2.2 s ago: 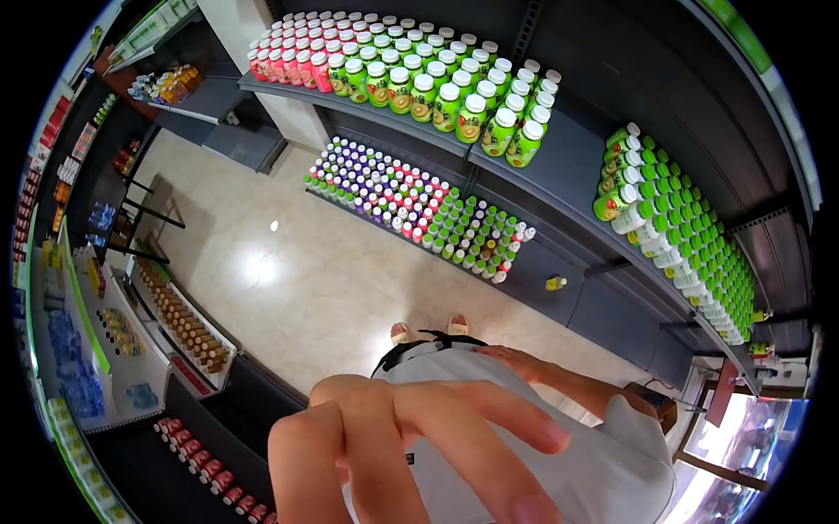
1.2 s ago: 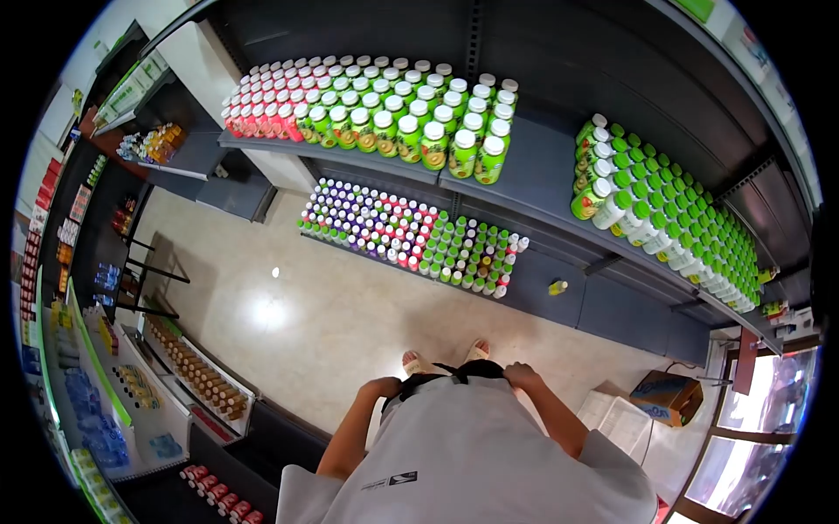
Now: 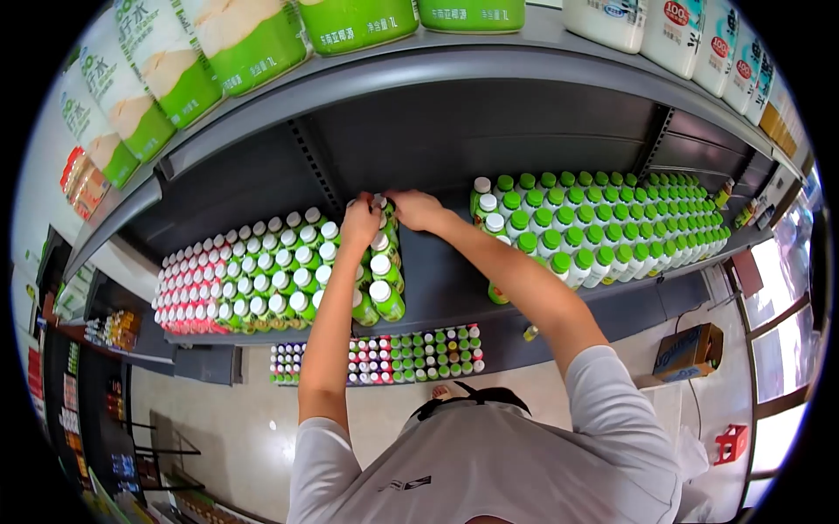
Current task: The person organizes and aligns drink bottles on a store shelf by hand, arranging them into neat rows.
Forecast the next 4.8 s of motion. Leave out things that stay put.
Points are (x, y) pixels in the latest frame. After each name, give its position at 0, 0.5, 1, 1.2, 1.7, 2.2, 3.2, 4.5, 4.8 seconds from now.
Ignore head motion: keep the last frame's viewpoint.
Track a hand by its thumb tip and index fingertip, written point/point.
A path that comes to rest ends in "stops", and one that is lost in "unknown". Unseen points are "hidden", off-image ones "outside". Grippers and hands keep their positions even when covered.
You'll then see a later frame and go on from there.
green bottle with white cap: (384, 208) (404, 216) (456, 202) (456, 200) (460, 200) (460, 190) stops
green bottle with white cap: (388, 228) (388, 228) (388, 228) (388, 228) (384, 223) (433, 225) (465, 220) (464, 208) (464, 208)
green bottle with white cap: (385, 249) (385, 249) (385, 249) (385, 249) hidden hidden hidden (472, 236) (471, 237)
left hand: (376, 204)/(368, 196) (403, 201)/(394, 187) (458, 207)/(443, 197) (460, 208)/(445, 203) (409, 221)/(397, 201) (431, 218)/(424, 204) (438, 226)/(431, 203) (475, 232)/(467, 215) (472, 232)/(466, 214)
right hand: (393, 211)/(383, 199) (403, 208)/(402, 201) (460, 200)/(453, 186) (462, 199)/(455, 183) (460, 199)/(456, 187) (445, 226)/(437, 206) (454, 206)/(442, 199) (476, 243)/(476, 221) (475, 238)/(476, 225)

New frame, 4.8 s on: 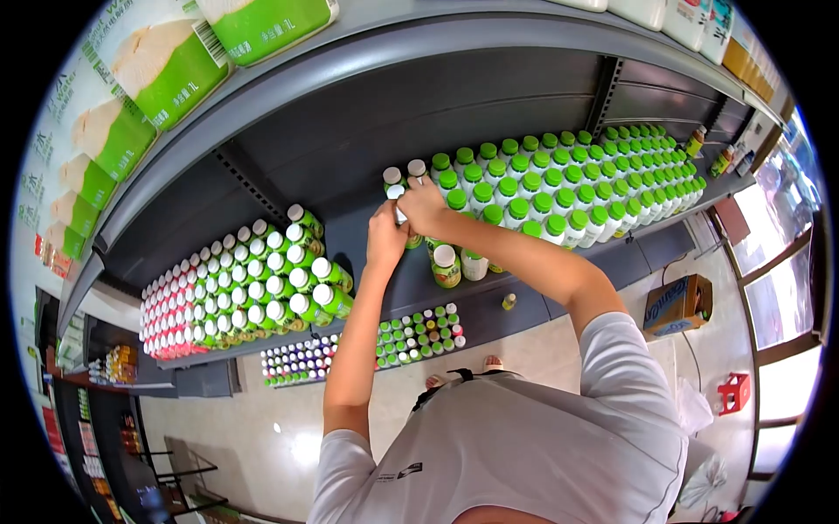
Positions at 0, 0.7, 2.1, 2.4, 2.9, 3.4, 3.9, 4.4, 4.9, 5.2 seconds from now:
green bottle with white cap: (332, 274) (349, 269) (408, 245) stops
green bottle with white cap: (334, 300) (334, 300) (337, 301) (401, 286) (419, 272) stops
left hand: (407, 223)/(398, 205) (349, 270)/(338, 253) (338, 308)/(323, 282) (403, 292)/(387, 273) (428, 279)/(389, 248) (439, 282)/(402, 253) (436, 298)/(390, 279) (447, 435)/(440, 427) (419, 504)/(413, 513) (410, 454)/(411, 454)
right hand: (414, 227)/(413, 213) (371, 286)/(358, 257) (420, 241)/(416, 208) (456, 234)/(447, 213) (478, 269)/(464, 252) (468, 338)/(450, 335) (496, 360)/(482, 355) (561, 411)/(560, 410) (502, 419)/(505, 417) (473, 406)/(474, 404)

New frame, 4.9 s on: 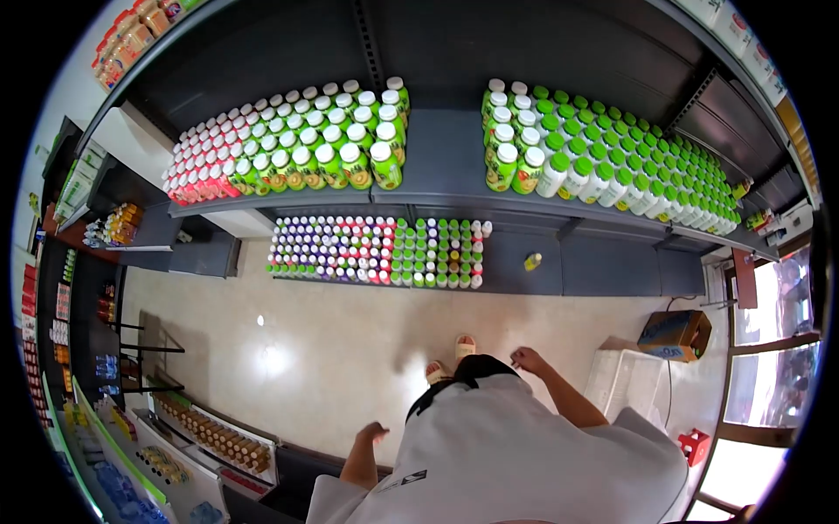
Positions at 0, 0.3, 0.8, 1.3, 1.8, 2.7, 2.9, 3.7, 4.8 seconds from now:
green bottle with white cap: (385, 165) (385, 165) (385, 165) (387, 158) (434, 119) (490, 77) (483, 76) (478, 53) (478, 53)
green bottle with white cap: (397, 90) (397, 90) (397, 90) (397, 90) (397, 90) (397, 90) (397, 90) (442, 92) (452, 86)
left hand: (395, 428)/(384, 437) (411, 365)/(410, 366) (389, 213)/(377, 197) (381, 179)/(376, 166) (434, 154)/(426, 130) (472, 98)/(464, 90) (438, 86)/(434, 75) (439, 94)/(432, 82) (397, 102)/(391, 95)
right hand: (509, 358)/(511, 358) (490, 332)/(490, 331) (410, 228)/(418, 196) (382, 177)/(399, 151) (429, 147)/(445, 120) (471, 99)/(475, 85) (451, 91)/(448, 73) (440, 95)/(442, 83) (398, 103)/(387, 88)

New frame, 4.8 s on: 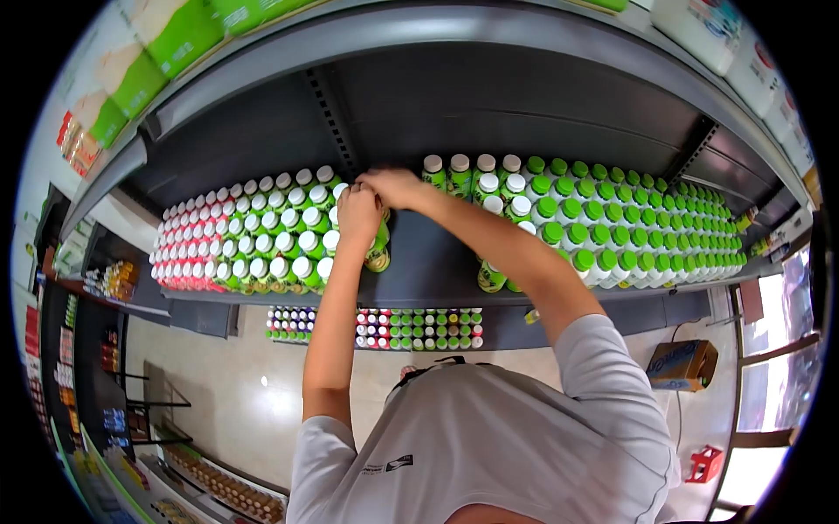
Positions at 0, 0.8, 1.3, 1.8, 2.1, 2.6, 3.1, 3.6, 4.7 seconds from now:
green bottle with white cap: (372, 203) (460, 196) (456, 207) (460, 195) stops
green bottle with white cap: (371, 221) (371, 221) (371, 221) (375, 211) (401, 183) (410, 180) stops
green bottle with white cap: (348, 198) (348, 198) (348, 198) (348, 198) (348, 198) (348, 198) (353, 200) (388, 181) (383, 175)
left hand: (375, 197)/(367, 189) (463, 209)/(454, 189) (415, 202)/(412, 188) (377, 207)/(371, 205) (399, 175)/(393, 180) (396, 169)/(388, 167) (348, 197)/(348, 190) (388, 180)/(389, 167) (343, 213)/(340, 202)
right hand: (376, 197)/(363, 179) (457, 196)/(457, 173) (431, 195)/(425, 171) (379, 211)/(374, 201) (402, 180)/(403, 170) (408, 175)/(412, 157) (351, 197)/(347, 183) (384, 174)/(382, 162) (352, 221)/(346, 210)

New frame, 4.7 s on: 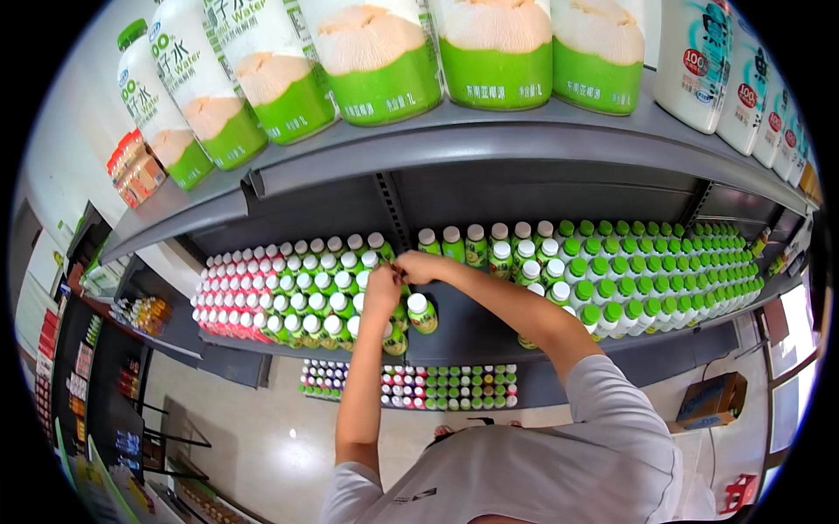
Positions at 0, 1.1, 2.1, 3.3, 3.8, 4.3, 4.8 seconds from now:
green bottle with white cap: (422, 313) (422, 313) (433, 271) (428, 266) stops
green bottle with white cap: (396, 310) (396, 310) (396, 310) (398, 311) (435, 305) (510, 323) (508, 325)
left hand: (395, 278)/(392, 267) (403, 258)/(398, 249) (404, 263)/(401, 250) (382, 315)/(374, 306) (391, 334)/(385, 315) (359, 310)/(350, 301) (373, 301)/(361, 287)
right hand: (402, 285)/(395, 274) (407, 266)/(410, 253) (427, 277)/(437, 260) (393, 310)/(384, 292) (429, 310)/(426, 290) (509, 331)/(508, 309) (508, 333)/(506, 307)

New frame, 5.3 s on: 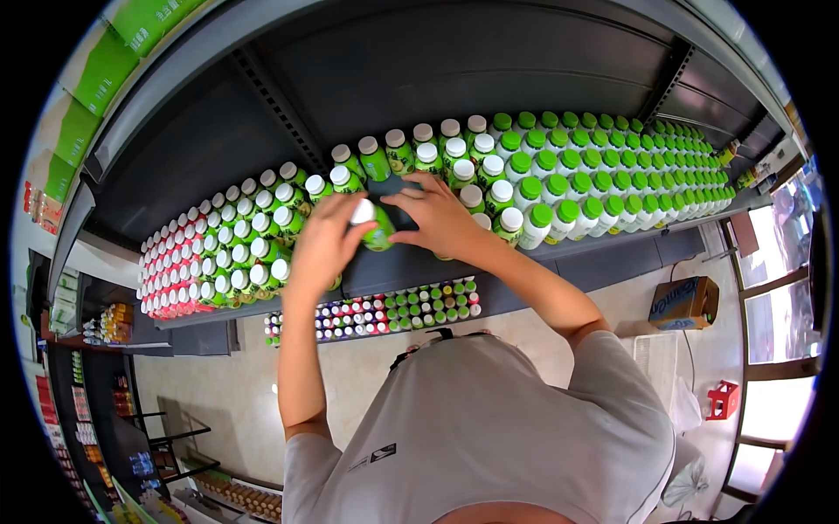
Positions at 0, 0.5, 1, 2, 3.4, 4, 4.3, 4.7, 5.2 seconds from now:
green bottle with white cap: (372, 224) (416, 241) (411, 245) stops
green bottle with white cap: (291, 221) (291, 221) (291, 221) (338, 234) (345, 259) (344, 259) (344, 259) (344, 259) hidden
green bottle with white cap: hidden hidden hidden hidden hidden hidden (271, 232) (275, 217) (372, 235)
left hand: (371, 226)/(361, 199) (415, 243)/(415, 214) (374, 238)/(371, 207) (341, 236)/(329, 213) (292, 200)/(283, 180) (296, 197)/(282, 186) (272, 223)/(255, 216) (278, 216)/(263, 199) (369, 235)/(362, 211)
right hand: (396, 240)/(391, 206) (422, 247)/(419, 221) (422, 251)/(420, 225) (372, 271)/(348, 218) (351, 281)/(345, 241) (366, 289)/(358, 241) (365, 297)/(359, 245) (385, 315)/(370, 278) (389, 250)/(375, 215)

